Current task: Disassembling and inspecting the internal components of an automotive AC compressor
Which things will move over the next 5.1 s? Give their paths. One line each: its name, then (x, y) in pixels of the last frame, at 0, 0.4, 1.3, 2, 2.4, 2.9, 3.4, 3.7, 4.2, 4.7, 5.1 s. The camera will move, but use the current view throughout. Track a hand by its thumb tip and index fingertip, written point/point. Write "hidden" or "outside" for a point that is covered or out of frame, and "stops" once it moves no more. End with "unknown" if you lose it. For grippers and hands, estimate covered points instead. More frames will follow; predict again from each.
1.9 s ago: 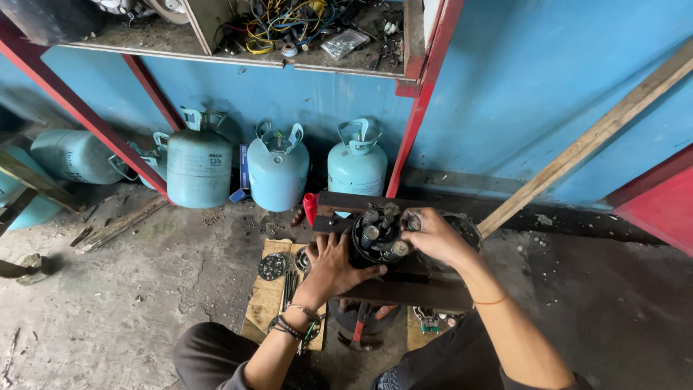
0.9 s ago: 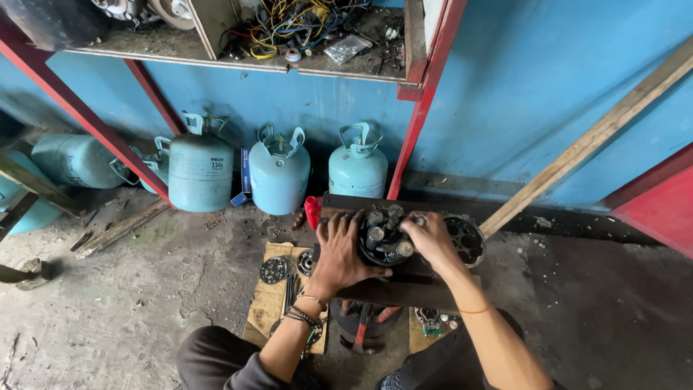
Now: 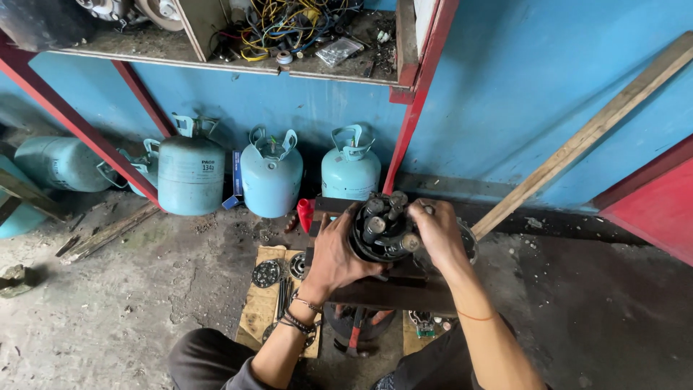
compressor housing with pistons: (386, 229) (384, 223) (367, 254) (375, 280) (368, 274) (374, 273) (374, 275) (373, 273) (380, 276) (378, 275) (374, 275)
left hand: (382, 270)/(361, 202) (381, 263)/(362, 190) (351, 286)/(353, 217) (364, 316)/(371, 237) (370, 309)/(324, 244) (382, 304)/(325, 249) (386, 306)/(338, 256) (383, 305)/(339, 257) (380, 321)/(347, 255) (325, 233)/(329, 220) (320, 231)/(319, 211)
right hand: (411, 211)/(416, 221) (411, 200)/(409, 206) (402, 243)/(395, 243) (411, 285)/(402, 278) (413, 286)/(406, 283) (417, 294)/(413, 281) (415, 298)/(421, 285) (407, 297)/(410, 278) (406, 297)/(408, 283) (409, 296)/(409, 281) (402, 294)/(401, 282)

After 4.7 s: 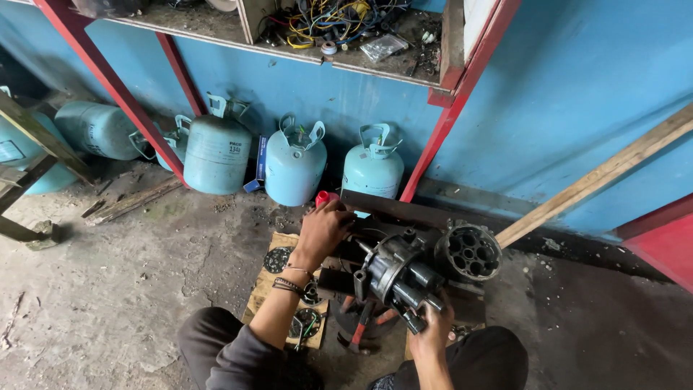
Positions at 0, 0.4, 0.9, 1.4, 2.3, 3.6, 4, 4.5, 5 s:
compressor housing with pistons: (397, 273) (395, 273) (396, 273) (395, 273) (392, 265) (392, 244) (394, 237) (385, 229) (387, 232)
left hand: (349, 225)/(354, 214) (344, 223)/(345, 203) (351, 214)/(348, 204) (359, 232)/(363, 221) (393, 291)/(330, 254) (404, 271)/(344, 240) (400, 258)/(350, 234) (384, 239)/(336, 224) (379, 240)/(341, 231)
right hand: (428, 298)/(429, 284) (422, 295)/(421, 283) (420, 294)/(418, 277) (420, 298)/(423, 284) (412, 294)/(415, 273) (420, 290)/(425, 254) (411, 269)/(414, 249) (397, 250)/(399, 242) (391, 252)/(397, 241)

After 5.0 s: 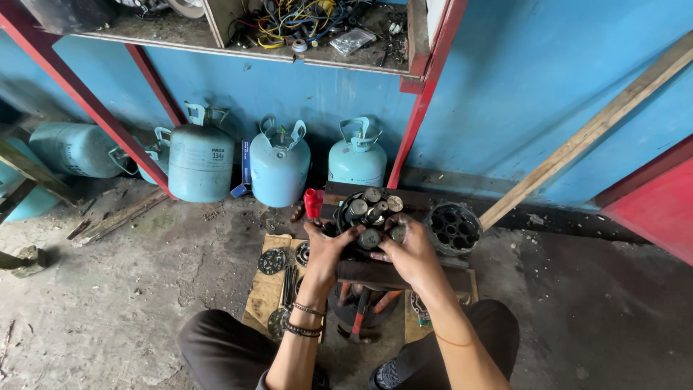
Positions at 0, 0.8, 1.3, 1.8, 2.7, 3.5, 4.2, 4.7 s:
compressor housing with pistons: (370, 218) (372, 223) (366, 228) (367, 228) (375, 235) (356, 243) stops
left hand: (363, 227)/(326, 222) (361, 235)/(339, 228) (347, 246)/(329, 225) (350, 248)/(352, 236) (367, 266)/(331, 227) (372, 285)/(295, 259) (377, 283)/(307, 261) (377, 283)/(310, 261)
right hand: (375, 237)/(380, 226) (374, 248)/(376, 240) (370, 267)/(377, 238) (380, 263)/(381, 238) (390, 278)/(393, 256) (427, 292)/(412, 244) (429, 270)/(423, 241) (425, 279)/(428, 246)

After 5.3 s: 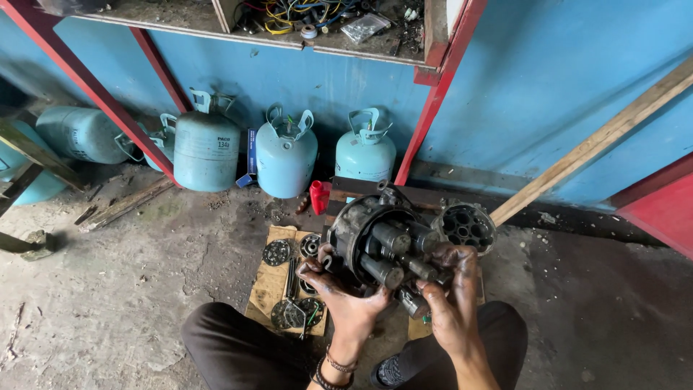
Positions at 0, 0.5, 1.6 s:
right hand: (424, 283)/(433, 256) (428, 274)/(433, 242) (422, 283)/(434, 250)

